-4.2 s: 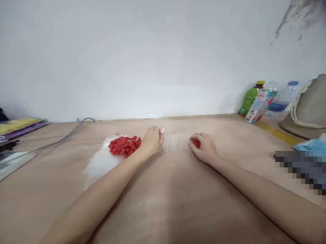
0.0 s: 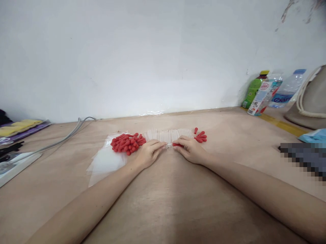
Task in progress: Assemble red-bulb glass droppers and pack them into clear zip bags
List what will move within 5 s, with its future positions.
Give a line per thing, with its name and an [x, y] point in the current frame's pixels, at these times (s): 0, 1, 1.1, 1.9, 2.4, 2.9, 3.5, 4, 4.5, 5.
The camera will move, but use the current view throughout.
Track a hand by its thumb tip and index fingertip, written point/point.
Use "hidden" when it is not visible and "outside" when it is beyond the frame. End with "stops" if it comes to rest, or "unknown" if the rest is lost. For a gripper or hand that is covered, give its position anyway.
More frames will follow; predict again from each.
red rubber bulb: [177, 144] [178, 147] [178, 148] [179, 147] [177, 149] [180, 147] [179, 146] [200, 113] [203, 125] [202, 126]
clear glass dropper tube: [166, 145] [168, 148] [168, 149] [168, 148] [167, 149] [169, 149] [168, 148] [195, 131] [209, 135] [208, 135]
left hand: [164, 148]/[168, 145] [163, 151]/[172, 147] [163, 151]/[172, 148] [165, 150]/[168, 150] [167, 151]/[168, 152] [166, 151]/[168, 149] [166, 150]/[169, 149] [167, 150]/[169, 140] [166, 150]/[167, 142] [166, 150]/[167, 142]
right hand: [175, 147]/[172, 146] [175, 150]/[175, 151] [175, 152]/[175, 152] [176, 149]/[175, 150] [174, 151]/[172, 150] [178, 151]/[177, 150] [177, 150]/[175, 149] [197, 113]/[197, 111] [202, 126]/[203, 124] [201, 125]/[200, 127]

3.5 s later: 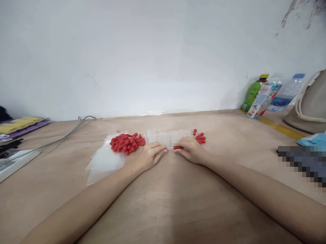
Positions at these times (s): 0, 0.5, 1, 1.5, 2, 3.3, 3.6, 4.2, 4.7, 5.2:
red rubber bulb: [178, 147] [199, 115] [203, 127] [201, 128] hidden [203, 130] stops
clear glass dropper tube: [167, 148] [195, 133] [208, 137] [207, 136] hidden [209, 139] stops
red rubber bulb: [195, 131] [195, 131] [195, 131] [195, 131] [193, 133] [181, 149] [181, 149] [181, 149] [182, 142] [181, 147]
left hand: [165, 151]/[168, 150] [166, 151]/[168, 141] [165, 150]/[166, 142] [165, 150]/[166, 143] [165, 151]/[166, 143] [170, 137]/[167, 134] [170, 137]/[166, 134] [172, 136]/[167, 135] [164, 145]/[164, 145] [167, 149]/[168, 148]
right hand: [176, 151]/[174, 150] [197, 115]/[197, 112] [201, 128]/[202, 126] [200, 126]/[200, 129] [192, 128]/[196, 130] [181, 151]/[177, 148] [181, 151]/[176, 148] [181, 151]/[177, 149] [183, 145]/[178, 144] [181, 149]/[178, 148]

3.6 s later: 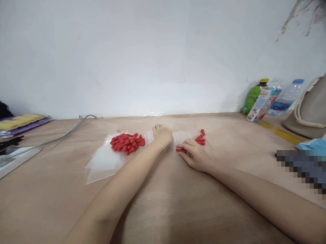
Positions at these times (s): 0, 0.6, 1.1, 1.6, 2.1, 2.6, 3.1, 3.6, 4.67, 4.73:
red rubber bulb: [181, 150] [181, 150] [182, 143] [181, 148] [181, 150] [181, 153] [183, 148] [182, 152] hidden hidden
clear glass dropper tube: hidden hidden [166, 144] [170, 148] [171, 150] [171, 152] [171, 148] [170, 152] hidden hidden
left hand: [170, 138]/[166, 135] [172, 137]/[167, 136] [163, 146]/[164, 146] [166, 150]/[168, 149] [164, 152]/[169, 152] [165, 153]/[169, 155] [166, 151]/[168, 148] [167, 154]/[169, 152] [167, 151]/[168, 145] [166, 151]/[168, 146]

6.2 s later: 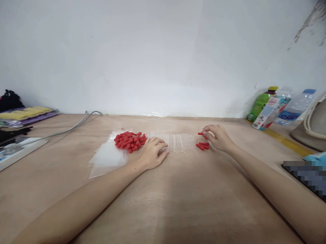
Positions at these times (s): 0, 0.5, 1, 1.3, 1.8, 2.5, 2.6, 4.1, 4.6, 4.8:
red rubber bulb: [201, 134] [179, 159] [179, 159] [179, 160] [183, 150] [183, 154] [184, 153] [184, 155] [190, 139] [208, 119]
clear glass dropper tube: hidden hidden hidden hidden [171, 148] [173, 153] [173, 153] [173, 154] [177, 146] [206, 136]
left hand: [168, 151]/[169, 147] [170, 141]/[166, 138] [171, 138]/[168, 139] [171, 134]/[167, 136] [166, 151]/[169, 148] [169, 155]/[174, 153] [169, 155]/[174, 153] [170, 156]/[173, 154] [171, 156]/[174, 148] [170, 155]/[174, 150]
right hand: [204, 133]/[201, 135] [180, 162]/[175, 159] [178, 163]/[175, 161] [179, 160]/[177, 161] [184, 152]/[179, 149] [182, 155]/[179, 156] [182, 155]/[179, 156] [181, 157]/[180, 157] [186, 142]/[186, 134] [207, 121]/[205, 117]

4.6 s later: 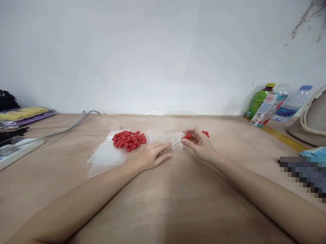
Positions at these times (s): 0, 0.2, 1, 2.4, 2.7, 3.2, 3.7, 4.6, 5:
red rubber bulb: [187, 137] [205, 117] [208, 133] stops
clear glass dropper tube: [175, 144] [204, 134] [213, 143] stops
clear glass dropper tube: hidden hidden hidden hidden hidden [170, 145] [172, 151] stops
left hand: [169, 155]/[172, 146] [168, 153]/[172, 148] [168, 153]/[172, 153] [175, 137]/[169, 137] [173, 136]/[168, 136] [164, 148]/[167, 145] [164, 152]/[171, 150] [168, 155]/[174, 152] [167, 153]/[170, 151]
right hand: [183, 140]/[183, 132] [205, 119]/[203, 115] [207, 132]/[209, 131] [183, 151]/[179, 148] [182, 153]/[179, 153] [183, 150]/[179, 149] [182, 154]/[178, 153] [180, 156]/[178, 155] [183, 153]/[181, 153]

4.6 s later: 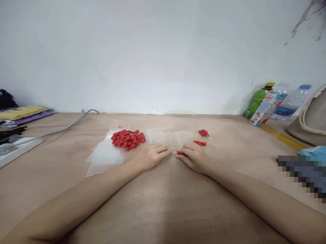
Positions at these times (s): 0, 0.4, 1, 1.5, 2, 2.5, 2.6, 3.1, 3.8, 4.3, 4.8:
red rubber bulb: [181, 153] [184, 150] [182, 152] [184, 141] [216, 124] [211, 134] [210, 133] [211, 133] [215, 134] stops
clear glass dropper tube: [172, 152] [172, 150] [172, 152] [174, 146] [220, 139] [216, 143] [215, 143] [216, 144] stops
red rubber bulb: hidden hidden hidden hidden [204, 143] [204, 143] [204, 143] [204, 142] [192, 140] [189, 141] [180, 149]
clear glass dropper tube: hidden hidden hidden hidden hidden hidden hidden hidden hidden [171, 140] [171, 148]
left hand: [167, 153]/[173, 151] [167, 152]/[169, 150] [168, 153]/[172, 151] [168, 152]/[172, 148] [169, 152]/[172, 150] [168, 152]/[171, 151] [168, 153]/[171, 151] [165, 148]/[165, 148] [180, 136]/[175, 137] [167, 141]/[167, 140] [165, 149]/[169, 147]
right hand: [179, 155]/[177, 154] [182, 152]/[180, 152] [179, 155]/[178, 155] [181, 144]/[181, 137] [215, 124]/[211, 122] [210, 130]/[213, 129] [208, 130]/[210, 131] [197, 140]/[204, 145] [190, 139]/[189, 136] [188, 142]/[185, 143] [181, 151]/[175, 149]

